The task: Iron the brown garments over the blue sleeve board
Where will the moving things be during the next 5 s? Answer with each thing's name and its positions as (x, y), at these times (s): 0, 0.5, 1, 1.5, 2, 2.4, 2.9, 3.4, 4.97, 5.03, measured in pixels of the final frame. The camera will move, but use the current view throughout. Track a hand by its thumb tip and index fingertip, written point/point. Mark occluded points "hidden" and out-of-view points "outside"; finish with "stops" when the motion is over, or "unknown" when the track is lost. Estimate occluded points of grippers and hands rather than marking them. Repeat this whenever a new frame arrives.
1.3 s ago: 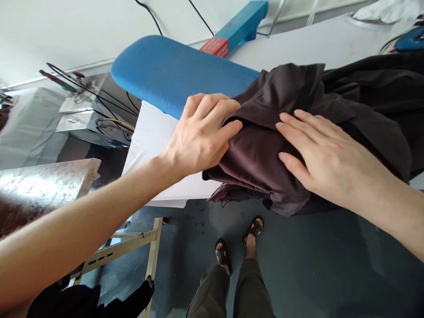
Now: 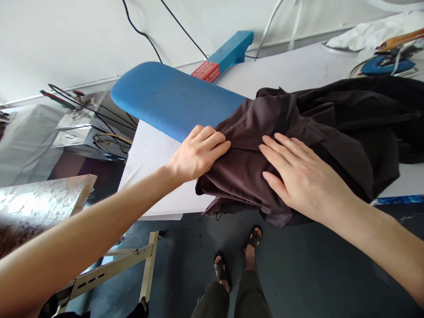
dark brown garment: (311, 134) (346, 113) (363, 98) (338, 92) (337, 93) (342, 88) (349, 91) (343, 91) (338, 106) (333, 112)
blue steam iron with wooden handle: (389, 60) (389, 60) (389, 60) (389, 60) (389, 60) (389, 60) (389, 60) (389, 60) (382, 63) (376, 66)
left hand: (220, 148)/(230, 149) (253, 168)/(272, 142) (264, 147)/(262, 151) (278, 144)/(278, 148) (275, 154)/(277, 157) (276, 152)/(277, 156) (271, 155)/(279, 155) (266, 179)/(279, 156) (313, 171)/(310, 149) (311, 172)/(309, 151)
right hand: (267, 172)/(257, 146) (272, 170)/(261, 145) (304, 181)/(285, 158) (300, 179)/(292, 151) (303, 179)/(292, 149) (313, 155)/(300, 126) (329, 168)/(310, 136) (329, 171)/(315, 134) (390, 42)/(394, 35) (381, 44)/(386, 40)

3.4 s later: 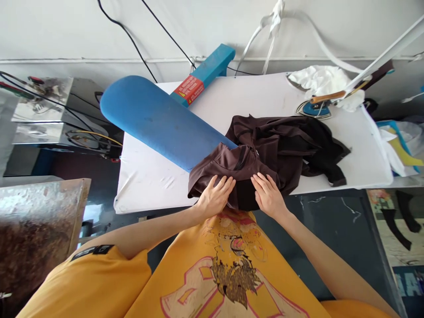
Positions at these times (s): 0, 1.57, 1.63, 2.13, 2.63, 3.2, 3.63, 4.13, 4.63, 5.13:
dark brown garment: (266, 155) (282, 134) (278, 137) (273, 138) (255, 147) (235, 143) (238, 146) (243, 144) (235, 143) (238, 142)
blue steam iron with wooden handle: (316, 107) (314, 107) (311, 108) (312, 128) (313, 159) (260, 178) (259, 180) (258, 180) (257, 181) (295, 176)
left hand: (228, 195)/(236, 182) (250, 191)/(252, 178) (249, 191)/(252, 179) (250, 195)/(252, 180) (250, 193)/(252, 178) (205, 173)/(209, 167) (203, 158)/(203, 163) (212, 153)/(209, 155) (208, 153)/(208, 157) (213, 176)/(218, 176)
right hand: (256, 192)/(251, 176) (314, 101)/(319, 95) (310, 100)/(315, 96) unknown

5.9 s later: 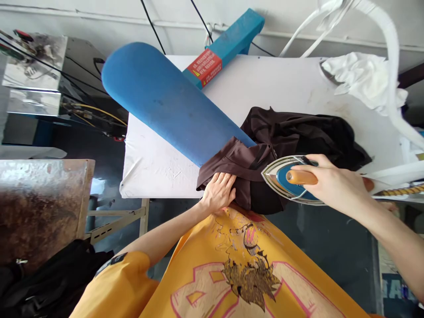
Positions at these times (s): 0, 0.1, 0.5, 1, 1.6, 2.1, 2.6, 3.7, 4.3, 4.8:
dark brown garment: (275, 148) (276, 149) (273, 149) (268, 147) (263, 150) (262, 149) (262, 149) (290, 136) (265, 134) (256, 142)
blue steam iron with wooden handle: (295, 179) (290, 180) (268, 181) (256, 177) (254, 179) (210, 167) (209, 167) (267, 175) (233, 165) (270, 177)
left hand: (234, 188)/(236, 174) (234, 187)/(235, 174) (229, 189)/(231, 175) (225, 186)/(227, 173) (217, 154)/(216, 156) (176, 126)/(179, 123) (116, 120)/(119, 115) (235, 137)/(231, 139) (195, 135)/(199, 137) (202, 169)/(202, 168)
right hand: (300, 177)/(293, 169) (297, 177)/(290, 169) (272, 179)/(266, 171) (262, 176)/(259, 170) (259, 176)/(255, 169) (206, 162)/(206, 161) (196, 166)/(196, 170) (273, 179)/(266, 177) (237, 167)/(234, 165) (275, 177)/(274, 177)

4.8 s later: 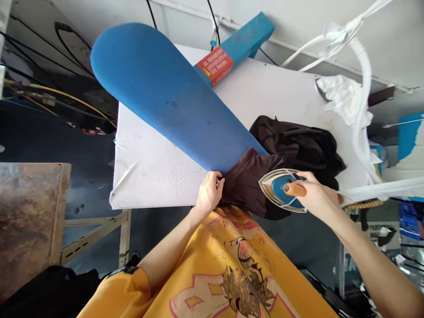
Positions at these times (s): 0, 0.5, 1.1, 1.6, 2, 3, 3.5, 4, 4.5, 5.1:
dark brown garment: (278, 157) (283, 157) (312, 179) (316, 160) (312, 159) (322, 165) (326, 153) (321, 151) (323, 158) (304, 169)
blue steam iron with wooden handle: (287, 189) (278, 190) (233, 172) (281, 189) (257, 181) (321, 176) (322, 146) (322, 111) stops
left hand: (220, 180)/(220, 179) (246, 154)/(245, 155) (219, 104)/(222, 100) (262, 148)/(262, 147) (261, 153)/(260, 155) (259, 152)/(252, 153) (257, 154)/(250, 162) (255, 154)/(249, 162) (290, 218)/(288, 212) (289, 225)/(284, 224)
right hand: (293, 190)/(290, 189) (293, 191)/(285, 187) (246, 173)/(236, 169) (313, 192)/(310, 193) (291, 183)/(280, 177) (348, 170)/(339, 165) unknown

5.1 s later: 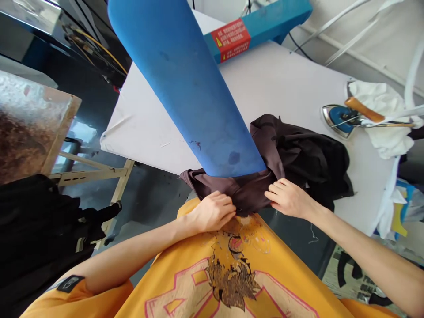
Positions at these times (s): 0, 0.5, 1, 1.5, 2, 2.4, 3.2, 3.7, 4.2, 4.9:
dark brown garment: (285, 163) (293, 166) (296, 167) (300, 170) (305, 169) (312, 169) (311, 174) (309, 196) (317, 230) (293, 225)
left hand: (237, 211)/(236, 211) (249, 174)/(261, 165) (255, 172)/(250, 174) (254, 167)/(249, 170) (258, 175)/(255, 177) (270, 180)/(264, 185) (273, 204)/(265, 200) (289, 228)/(287, 221) (270, 218)/(251, 218) (197, 226)/(178, 229)
right hand: (270, 197)/(269, 197) (265, 204)/(263, 205) (261, 204)/(258, 203) (259, 204)/(257, 202) (272, 203)/(270, 205) (285, 211)/(283, 211) (278, 201)/(263, 196) (319, 231)/(311, 218) (387, 286)/(402, 262) (349, 242)/(331, 195)

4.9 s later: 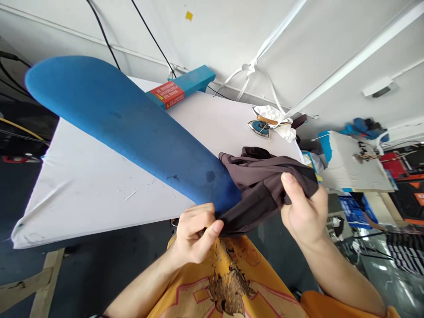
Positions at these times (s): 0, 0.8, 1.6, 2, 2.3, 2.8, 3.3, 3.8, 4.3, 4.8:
dark brown garment: (265, 184) (252, 181) (259, 191) (261, 193) (264, 194) (269, 194) (263, 192) stops
left hand: (219, 223)/(205, 238) (241, 209)/(232, 216) (236, 225)/(230, 235) (233, 239)/(231, 251) (235, 238)/(230, 253) (258, 218)/(255, 224) (237, 215)/(239, 238) (244, 209)/(245, 208) (245, 213)/(239, 230) (237, 217)/(227, 235)
right hand: (283, 176)/(271, 164) (253, 185)/(248, 176) (267, 190)/(267, 187) (270, 192)/(269, 191) (275, 196)/(273, 194) (273, 203)/(264, 192) (265, 195)/(258, 186) (271, 197)/(267, 192) (274, 196)/(272, 196) (269, 195)/(265, 192)

